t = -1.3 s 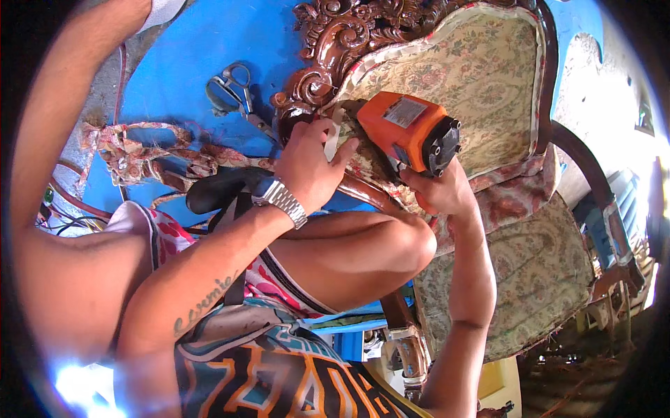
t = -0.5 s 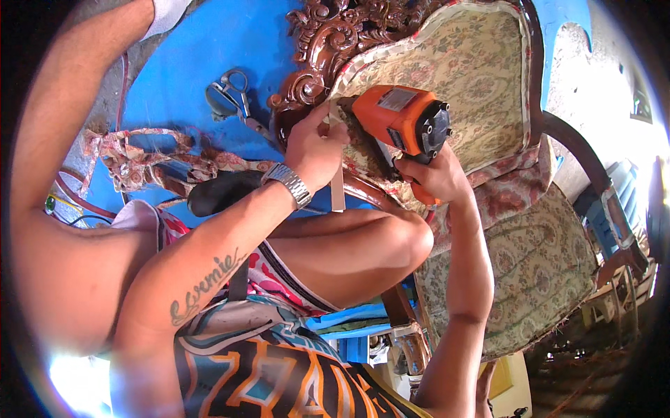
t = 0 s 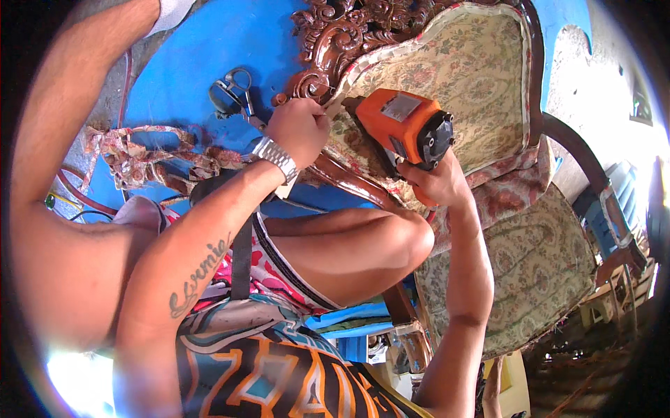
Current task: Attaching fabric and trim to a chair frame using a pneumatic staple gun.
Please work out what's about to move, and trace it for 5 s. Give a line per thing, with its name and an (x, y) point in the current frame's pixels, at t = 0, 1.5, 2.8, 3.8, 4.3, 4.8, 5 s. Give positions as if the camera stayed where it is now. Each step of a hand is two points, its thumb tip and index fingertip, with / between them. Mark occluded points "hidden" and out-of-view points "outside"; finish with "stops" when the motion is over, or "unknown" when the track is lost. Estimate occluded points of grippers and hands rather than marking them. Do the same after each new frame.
orange pneumatic staple gun: (403, 125) (381, 129) (379, 128) (371, 143) (366, 140) (367, 130) (372, 132)
thin white trim strip: (309, 146) (304, 149) (310, 121) (298, 128) (286, 153) (291, 141) (294, 142)
left hand: (327, 116)/(323, 114) (312, 113)/(311, 103) (307, 133)/(316, 114) (303, 129)/(289, 130) (298, 129)/(291, 132) stops
right hand: (405, 168)/(404, 141) (388, 176)/(386, 155) (383, 172)/(380, 153) (372, 189)/(373, 159) (368, 185)/(367, 158) (379, 170)/(376, 151) (379, 175)/(370, 144)

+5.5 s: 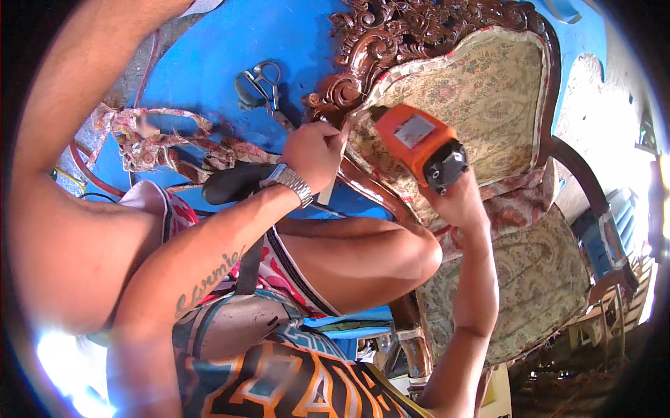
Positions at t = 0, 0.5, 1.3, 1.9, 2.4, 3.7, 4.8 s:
orange pneumatic staple gun: (419, 144) (505, 128) (507, 143) stops
thin white trim strip: (337, 162) (409, 158) (383, 125) (385, 107) (382, 104) (385, 114) (383, 112)
left hand: (342, 136)/(334, 136) (503, 54)/(468, 38) (457, 109)/(459, 111) (422, 101)/(424, 99) (408, 97)/(411, 93) (421, 100)/(424, 101) (419, 110)/(423, 103)
right hand: (423, 182)/(420, 165) (497, 159)/(520, 129) (443, 124)/(427, 148) (424, 121)/(424, 118) (412, 118)/(413, 116) (424, 134)/(429, 134) (418, 135)/(418, 123)

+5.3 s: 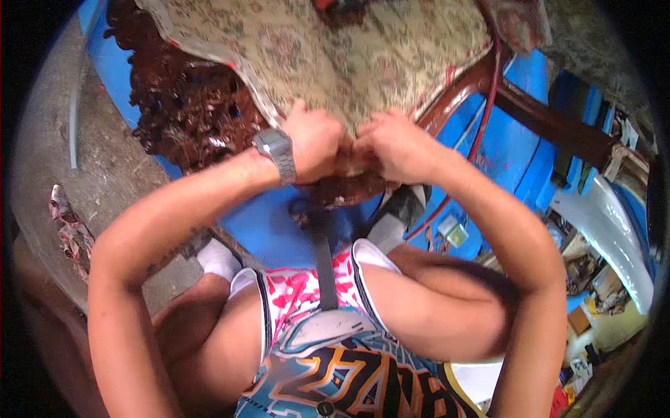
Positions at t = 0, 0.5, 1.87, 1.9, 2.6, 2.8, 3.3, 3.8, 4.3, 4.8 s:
orange pneumatic staple gun: (343, 6) (343, 6) outside outside outside (597, 96) (416, 234) (350, 237) (348, 233) (346, 219)
thin white trim strip: (354, 157) (368, 161) (407, 110) (412, 112) (391, 133) (392, 130) (412, 112) (407, 133) stops
left hand: (341, 165)/(332, 158) (363, 166)/(345, 150) (379, 116)/(404, 122) (377, 112)/(402, 118) (374, 124)/(401, 114) (382, 134)/(401, 122) (371, 116)/(378, 100) (365, 126)/(361, 120) stops
right hand: (376, 160)/(368, 159) (375, 169)/(374, 152) outside outside outside (588, 136)/(585, 110) (471, 282)/(454, 246) (353, 266)/(382, 224) (353, 260)/(384, 218) (348, 247)/(381, 202)

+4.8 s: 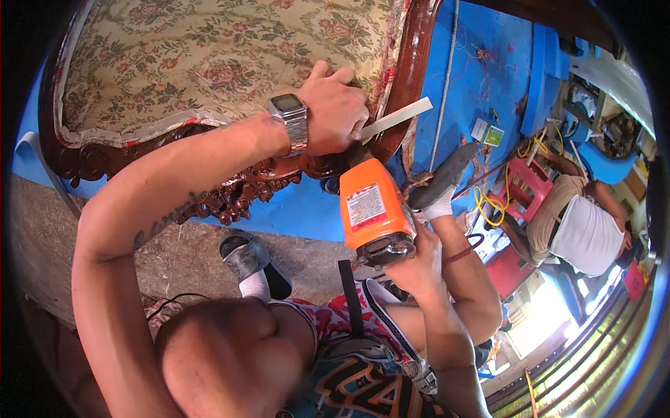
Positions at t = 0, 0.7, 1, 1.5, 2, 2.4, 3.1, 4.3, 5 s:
orange pneumatic staple gun: (375, 209) (372, 193) (385, 213) (403, 234) (398, 222) (406, 215) (395, 209) (406, 216) (401, 197)
thin white trim strip: (396, 118) (390, 118) (391, 125) (394, 124) (395, 118) (405, 114) (391, 102) (389, 96) (375, 93)
left hand: (351, 132)/(343, 127) (342, 125)/(336, 125) (340, 133)/(336, 130) (342, 144)/(349, 124) (345, 134)/(352, 117) (373, 127)/(363, 118) (360, 119)/(354, 114) (373, 110)/(361, 104) (365, 102)/(353, 96)
right hand: (382, 248)/(394, 200) (371, 231)/(382, 193) (378, 255)/(386, 218) (383, 269)/(397, 247) (395, 261)/(415, 221) (395, 254)/(412, 222) (405, 240)/(418, 190) (407, 251)/(428, 199) (427, 221)/(420, 172)

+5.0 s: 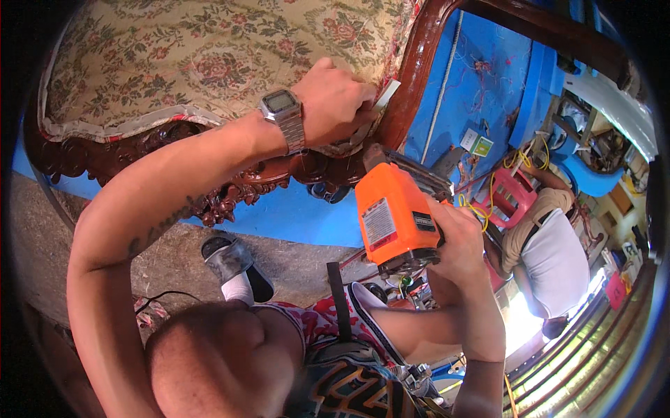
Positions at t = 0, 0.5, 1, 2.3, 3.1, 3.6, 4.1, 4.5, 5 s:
orange pneumatic staple gun: (398, 216) (393, 207) (382, 196) (409, 214) (427, 190) (468, 212) (458, 205) (479, 186) (469, 113)
thin white trim strip: (380, 104) (381, 104) (381, 103) (394, 103) (387, 94) (382, 98) (392, 91) (385, 92) (378, 104)
left hand: (368, 113)/(356, 106) (354, 115)/(352, 106) (354, 115)/(350, 108) (388, 103)/(374, 96) (387, 96)/(369, 104) (378, 99)/(363, 109) (383, 95)/(366, 105) (379, 96)/(358, 112) (363, 108)/(348, 130)
right hand: (422, 241)/(421, 192) (420, 228)/(418, 185) (422, 230)/(418, 185) (418, 242)/(428, 204) (438, 222)/(446, 187) (470, 242)/(478, 211) (463, 234)/(475, 192) (475, 232)/(493, 176) (484, 171)/(481, 150)

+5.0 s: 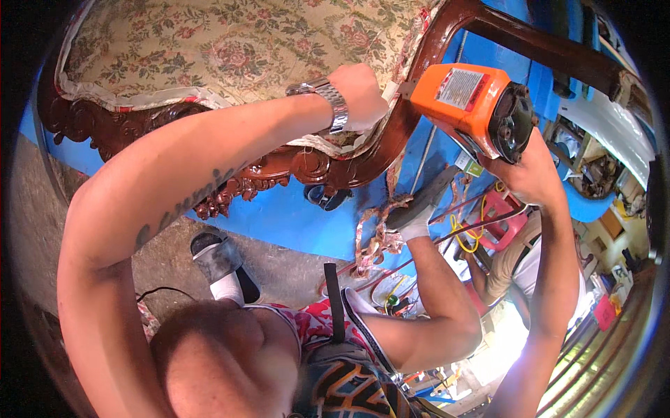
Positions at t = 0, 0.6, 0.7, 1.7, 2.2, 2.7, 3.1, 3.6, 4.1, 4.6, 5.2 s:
orange pneumatic staple gun: (471, 107) (453, 85) (467, 93) (462, 143) (441, 153) (428, 167) (425, 179) (404, 190) (401, 205) (442, 202) (480, 184)
thin white trim strip: (387, 99) (384, 113) (388, 112) (384, 138) (384, 131) (382, 136) (377, 146) (370, 144) (365, 161) (379, 144) (379, 144)
left hand: (373, 102)/(358, 121) (393, 109)/(380, 111) (390, 117)/(377, 114) (395, 167)/(386, 156) (388, 172)/(378, 164) (383, 177)/(373, 168) (365, 197)/(360, 185) (359, 195)/(357, 180) (342, 203)/(348, 188) (356, 200)/(357, 172) (366, 182)/(382, 159)
right hand: (485, 159)/(481, 141) (491, 149)/(488, 126) (496, 154)/(489, 130) (480, 190)/(474, 170) (464, 202)/(462, 187) (452, 212)/(444, 190) (444, 230)/(438, 206) (431, 238)/(426, 214) (425, 250)/(417, 228) (444, 246)/(437, 228) (476, 219)/(474, 205)

